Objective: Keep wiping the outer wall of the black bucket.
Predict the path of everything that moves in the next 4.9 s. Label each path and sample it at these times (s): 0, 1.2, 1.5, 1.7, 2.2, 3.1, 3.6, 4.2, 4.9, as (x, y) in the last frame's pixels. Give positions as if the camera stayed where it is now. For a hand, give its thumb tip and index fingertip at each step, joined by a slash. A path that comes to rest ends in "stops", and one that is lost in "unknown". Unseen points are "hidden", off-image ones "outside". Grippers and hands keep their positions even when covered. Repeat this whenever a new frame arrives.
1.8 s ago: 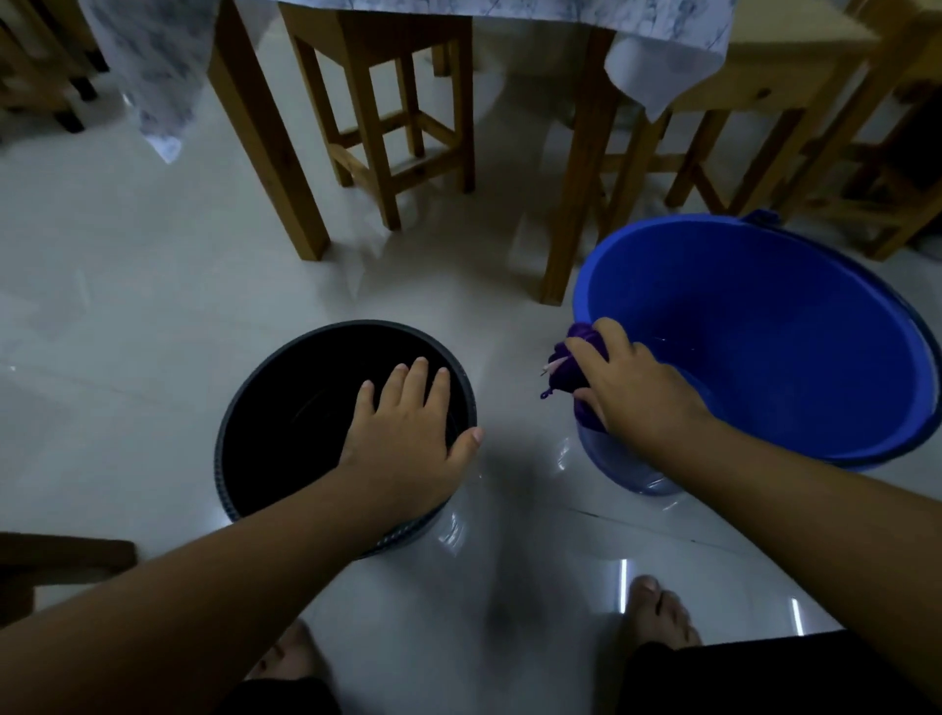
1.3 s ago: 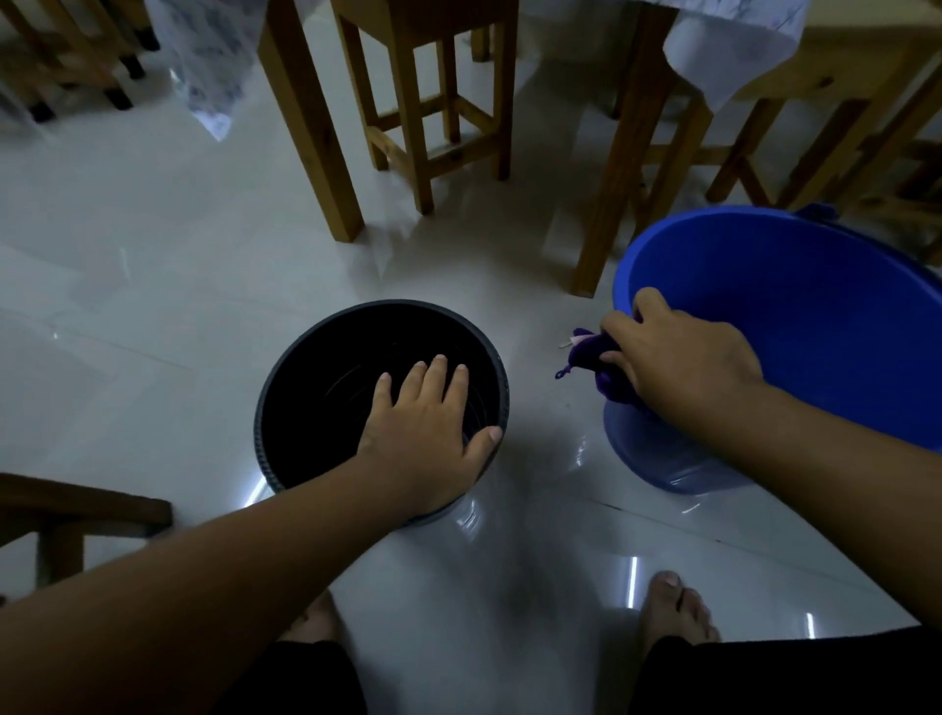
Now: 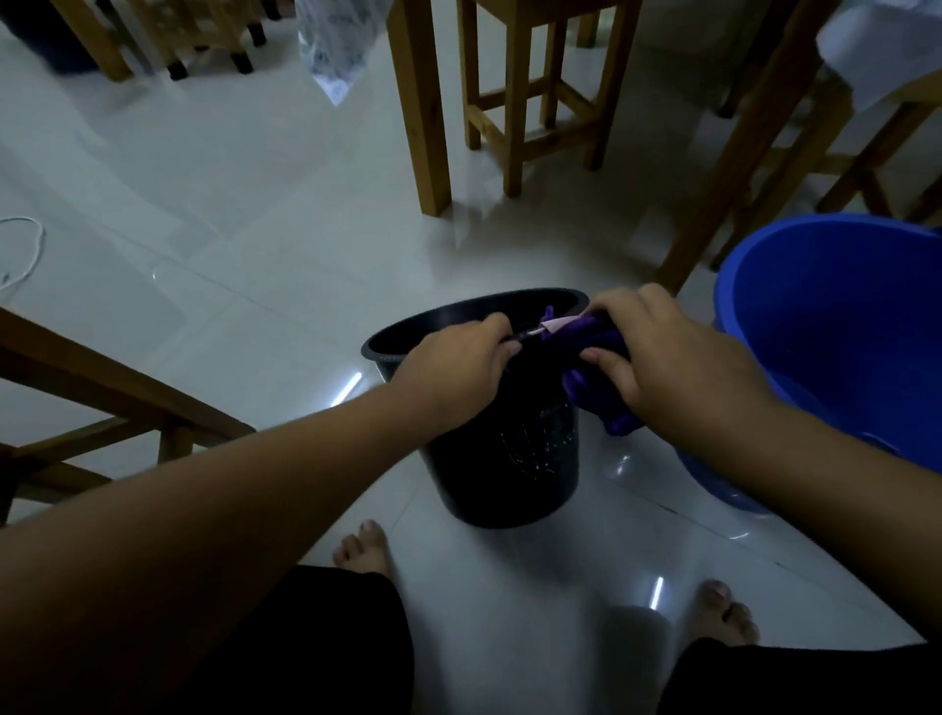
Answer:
purple rag: (592, 369) (496, 433) (497, 474) (479, 455) (487, 452) (483, 485) (482, 491) (484, 470) (489, 471)
black plastic bucket: (489, 405) (479, 429) (487, 424) stops
left hand: (517, 339)/(502, 345) (464, 347)/(458, 326) (462, 348)/(457, 329) (465, 345)/(463, 325) (457, 347)/(458, 321) (474, 360)/(472, 321) (475, 347)/(478, 318) (472, 348)/(472, 321) (462, 354)/(461, 333)
right hand: (583, 349)/(590, 306) (500, 462)/(472, 421) (497, 511)/(459, 456) (489, 477)/(468, 412) (487, 479)/(454, 405) (495, 498)/(463, 410) (487, 510)/(463, 431) (486, 472)/(474, 406) (494, 478)/(479, 409)

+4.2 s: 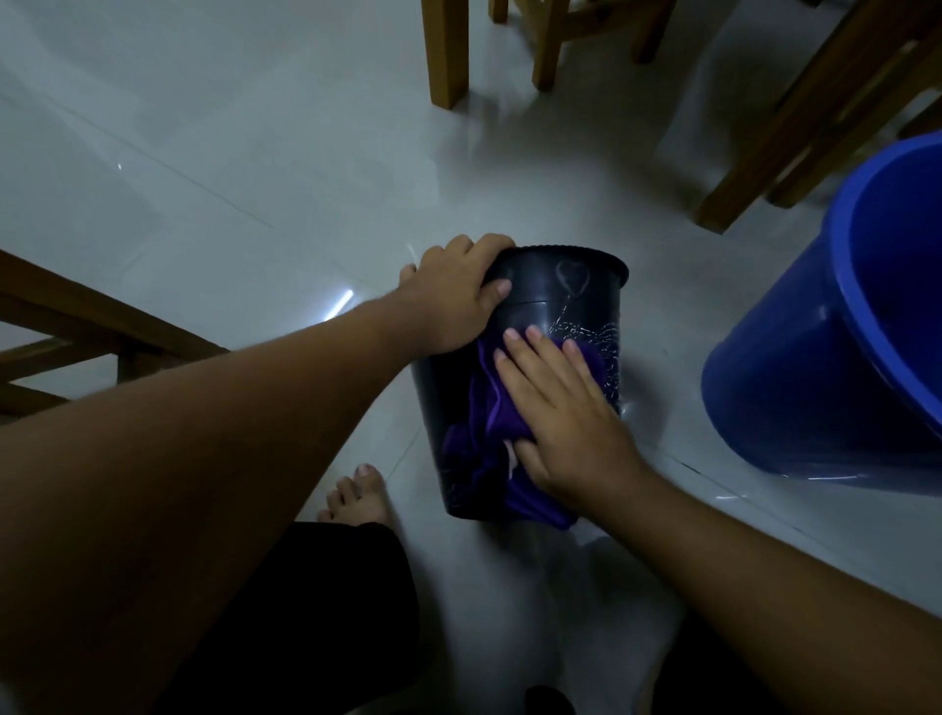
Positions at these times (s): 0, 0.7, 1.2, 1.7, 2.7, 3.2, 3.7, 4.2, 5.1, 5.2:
purple rag: (505, 423) (512, 425) (507, 381) (516, 405) (512, 417) (515, 432) (526, 429) (525, 450) (517, 377) (515, 410)
left hand: (503, 280)/(504, 244) (492, 287)/(488, 260) (488, 275)/(485, 248) (494, 292)/(495, 258) (472, 271)/(488, 249) (461, 290)/(451, 267) (523, 273)/(517, 241) (496, 288)/(487, 263) (494, 267)/(486, 277) (487, 268)/(493, 266)
right hand: (513, 433)/(502, 353) (523, 441)/(509, 357) (514, 388)/(502, 304) (523, 412)/(514, 333) (523, 425)/(503, 350) (524, 449)/(503, 369) (538, 442)/(516, 365) (533, 472)/(520, 390) (534, 387)/(516, 309) (525, 434)/(515, 351)

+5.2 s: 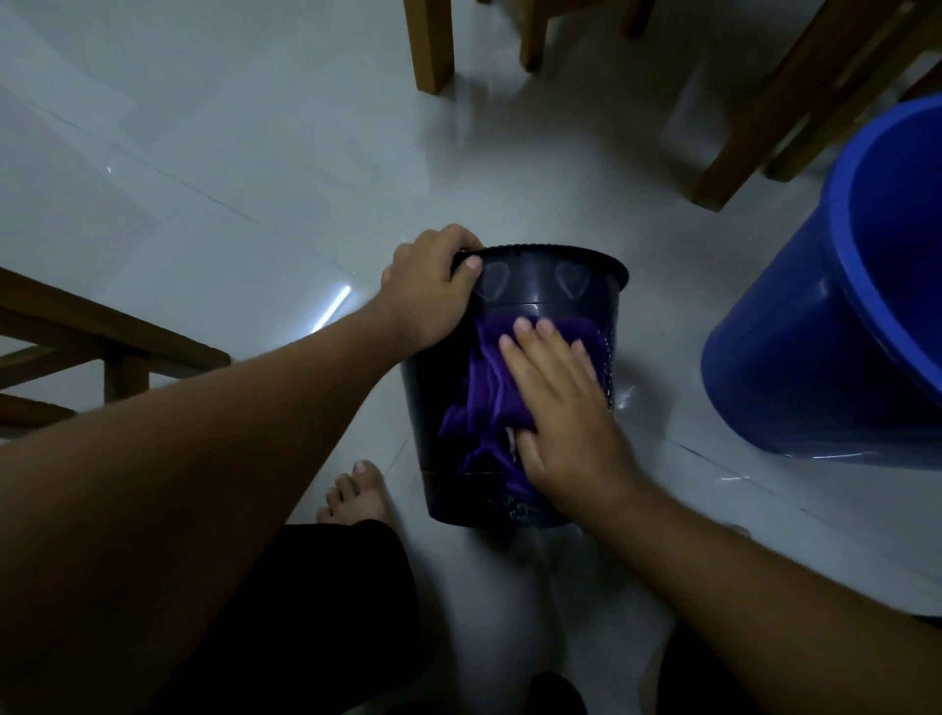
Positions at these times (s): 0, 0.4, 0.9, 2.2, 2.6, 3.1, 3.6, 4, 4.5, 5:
purple rag: (508, 401) (493, 374) (493, 435) (494, 377) (486, 452) (495, 432) (498, 415) (506, 380) (506, 423) (514, 442)
left hand: (474, 256)/(481, 253) (500, 258)/(492, 261) (476, 265)/(460, 267) (469, 268)/(454, 266) (519, 270)/(481, 261) (490, 276)/(455, 275) (484, 276)/(485, 244) (497, 271)/(479, 251) (482, 279)/(465, 264) (490, 276)/(456, 273)
right hand: (518, 425)/(506, 340) (511, 383)/(492, 302) (502, 448)/(478, 367) (505, 385)/(494, 303) (493, 494)/(475, 412) (505, 458)/(491, 372) (513, 440)/(500, 351) (526, 392)/(512, 310) (519, 429)/(500, 347) (525, 454)/(504, 370)

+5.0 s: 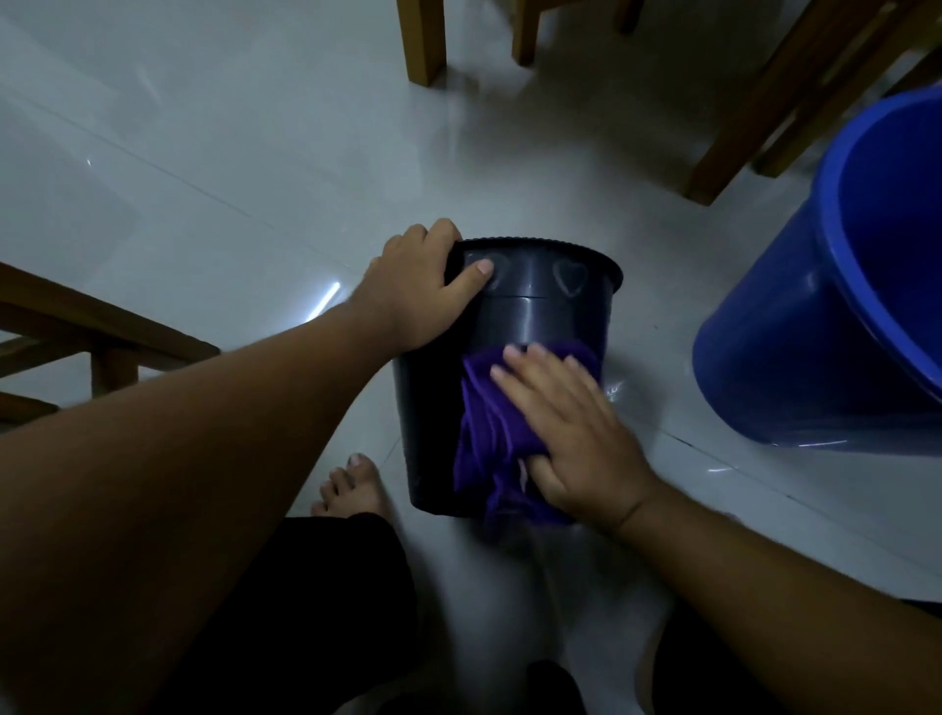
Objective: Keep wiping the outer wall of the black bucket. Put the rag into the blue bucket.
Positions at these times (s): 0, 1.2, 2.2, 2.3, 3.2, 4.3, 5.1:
purple rag: (511, 431) (510, 378) (529, 348) (519, 375) (523, 410) (740, 348) outside
black plastic bucket: (503, 374) (516, 367) (502, 364) (499, 365) (506, 366) (581, 301) (601, 315)
left hand: (486, 265)/(452, 262) (496, 257)/(470, 254) (487, 247)/(467, 260) (481, 248)/(467, 251) (507, 260)/(486, 237) (571, 412)/(598, 371) (774, 329)/(702, 301)
right hand: (522, 442)/(500, 360) (525, 397)/(511, 310) (546, 368)/(541, 282) (530, 405)/(528, 311) (550, 437)/(518, 348) (794, 379)/(768, 307) outside

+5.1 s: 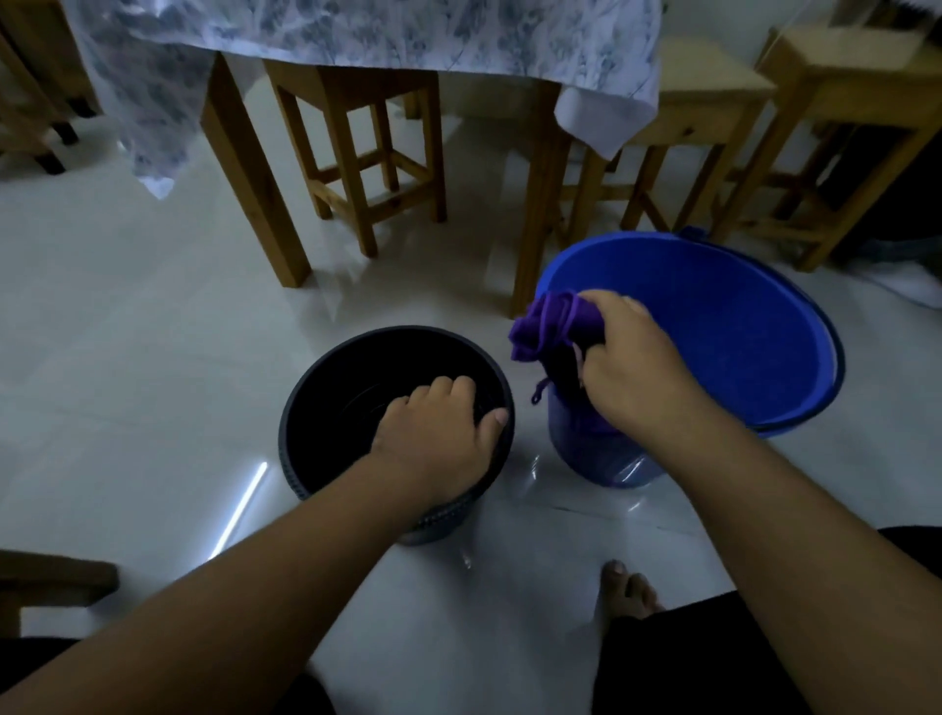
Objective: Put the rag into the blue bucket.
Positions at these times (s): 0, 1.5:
purple rag: (559, 343) (531, 381)
left hand: (500, 410)/(468, 402) (471, 403)/(438, 388)
right hand: (584, 338)/(566, 299) (518, 393)/(541, 322)

